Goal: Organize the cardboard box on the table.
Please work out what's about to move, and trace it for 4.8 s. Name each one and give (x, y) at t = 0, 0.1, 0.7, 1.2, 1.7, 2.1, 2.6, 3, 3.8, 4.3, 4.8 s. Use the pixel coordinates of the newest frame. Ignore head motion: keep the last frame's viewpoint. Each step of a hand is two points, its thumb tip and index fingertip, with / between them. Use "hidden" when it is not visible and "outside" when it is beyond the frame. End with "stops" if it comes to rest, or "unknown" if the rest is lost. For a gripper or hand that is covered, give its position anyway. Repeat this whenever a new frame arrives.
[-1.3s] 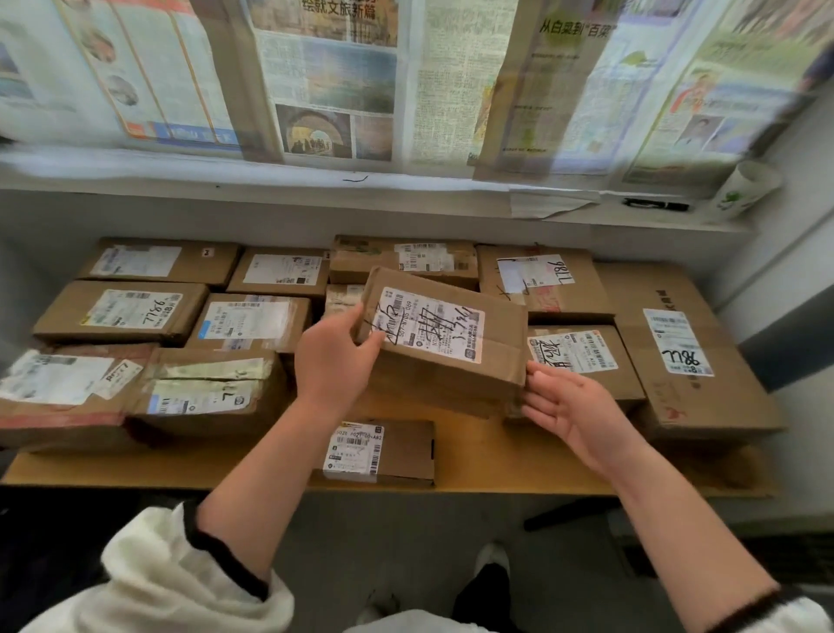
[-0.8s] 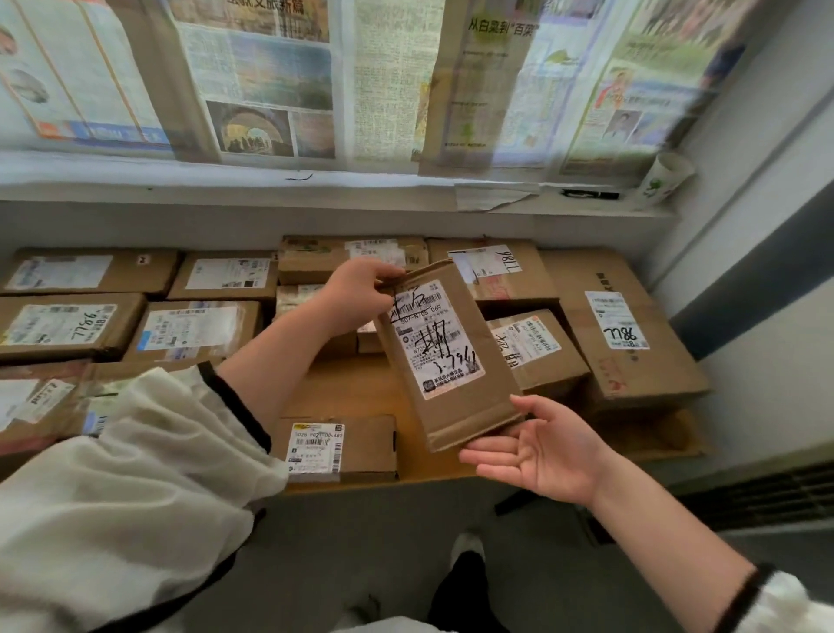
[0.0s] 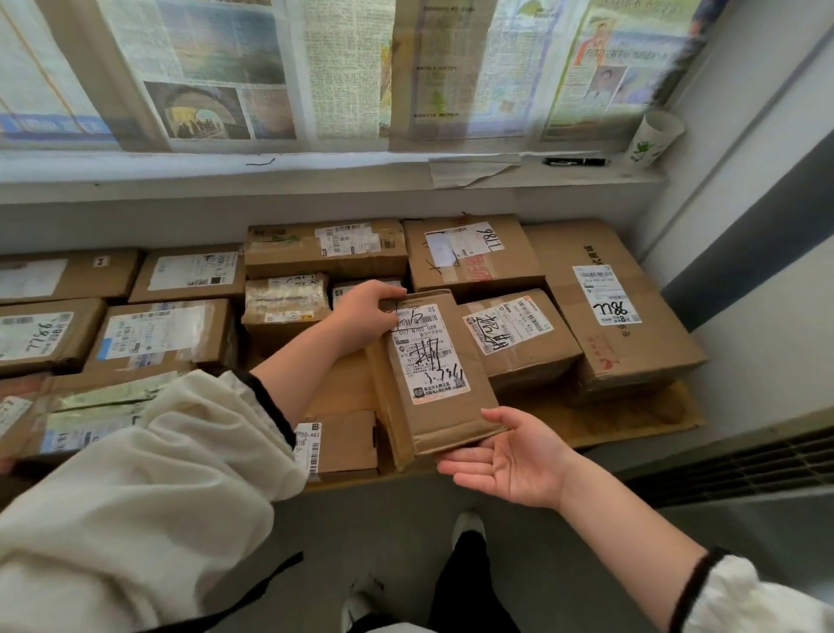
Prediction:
small flat cardboard box with yellow-cornered label: (328, 446) (328, 446) (328, 446) (328, 446) (323, 406) (314, 367) (305, 363) stops
left hand: (397, 315)/(406, 288) (398, 312)/(409, 286) (391, 325)/(402, 299) (253, 415)/(260, 396) (252, 436)/(250, 434) (261, 387)/(250, 393) (281, 392)/(283, 397) (392, 379)/(385, 369) (397, 365)/(405, 356) (406, 362)/(407, 352) (411, 366)/(366, 349)
right hand: (474, 412)/(446, 440) (476, 410)/(449, 437) (455, 402)/(446, 433) (353, 472)/(370, 466) (331, 413)/(349, 421) (331, 372)/(341, 375) (321, 352)/(331, 356) (446, 373)/(462, 379) (493, 358)/(497, 362) (480, 368)/(477, 368) (476, 381)/(465, 381)

